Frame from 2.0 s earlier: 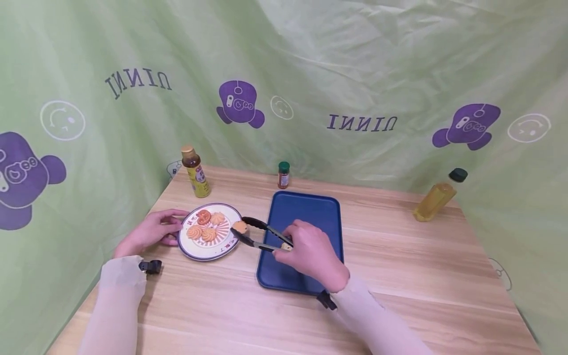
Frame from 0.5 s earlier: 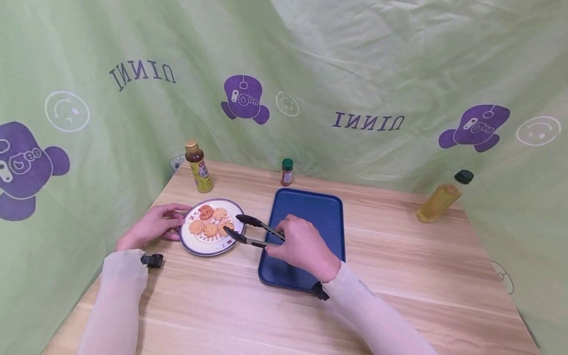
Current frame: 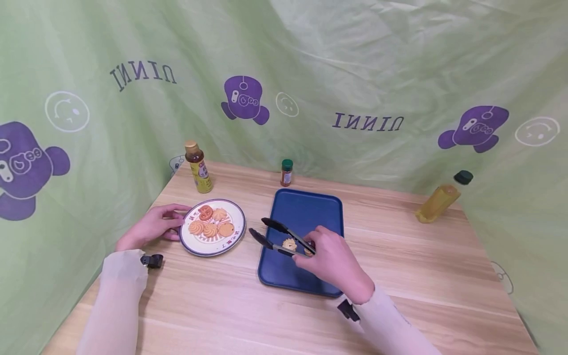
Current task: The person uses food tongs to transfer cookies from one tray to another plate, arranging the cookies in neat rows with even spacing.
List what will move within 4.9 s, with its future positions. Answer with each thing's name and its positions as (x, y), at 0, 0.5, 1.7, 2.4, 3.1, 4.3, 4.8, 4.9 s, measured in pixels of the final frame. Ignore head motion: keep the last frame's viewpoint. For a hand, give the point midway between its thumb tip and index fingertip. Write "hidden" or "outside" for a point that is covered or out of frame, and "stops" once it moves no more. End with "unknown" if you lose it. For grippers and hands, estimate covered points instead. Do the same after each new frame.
black-tipped metal tongs: (285, 241) (311, 257) (320, 262) (302, 255) (249, 260) (224, 252) stops
pale flower-shaped cookie: (289, 245) (289, 245) (290, 244) (272, 240) (217, 245) (196, 240) stops
right hand: (301, 253) (326, 269) (334, 275) (318, 269) (263, 269) (233, 254) (236, 260) (239, 261)

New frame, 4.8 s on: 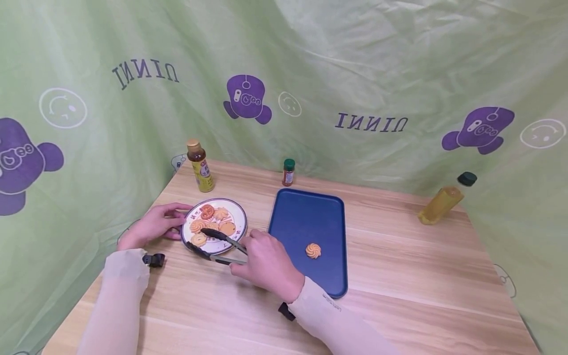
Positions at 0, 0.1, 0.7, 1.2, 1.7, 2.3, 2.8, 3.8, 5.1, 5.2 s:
black-tipped metal tongs: (225, 250) (227, 251) (247, 253) (281, 258) (319, 267) (344, 279) (344, 279) (307, 264) (245, 260) (244, 259)
golden swirl cookie: (313, 250) (313, 250) (313, 250) (313, 250) (313, 250) (313, 250) (314, 249) (276, 237) (216, 242) (215, 241)
right hand: (237, 259) (240, 261) (262, 264) (295, 270) (333, 283) (357, 297) (357, 299) (320, 281) (258, 270) (257, 271)

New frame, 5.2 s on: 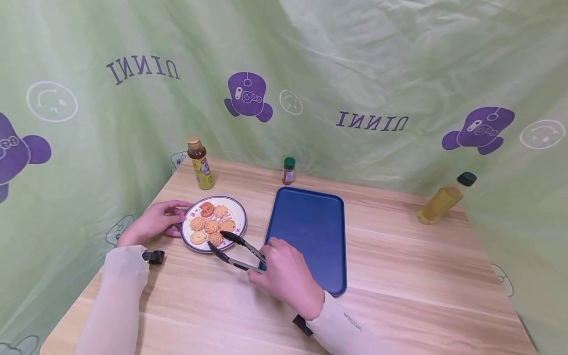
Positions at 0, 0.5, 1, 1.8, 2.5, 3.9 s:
black-tipped metal tongs: (244, 256) (244, 255) (252, 252) (308, 241) (384, 247) (398, 252)
right hand: (257, 268) (257, 268) (263, 265) (318, 255) (393, 260) (408, 273)

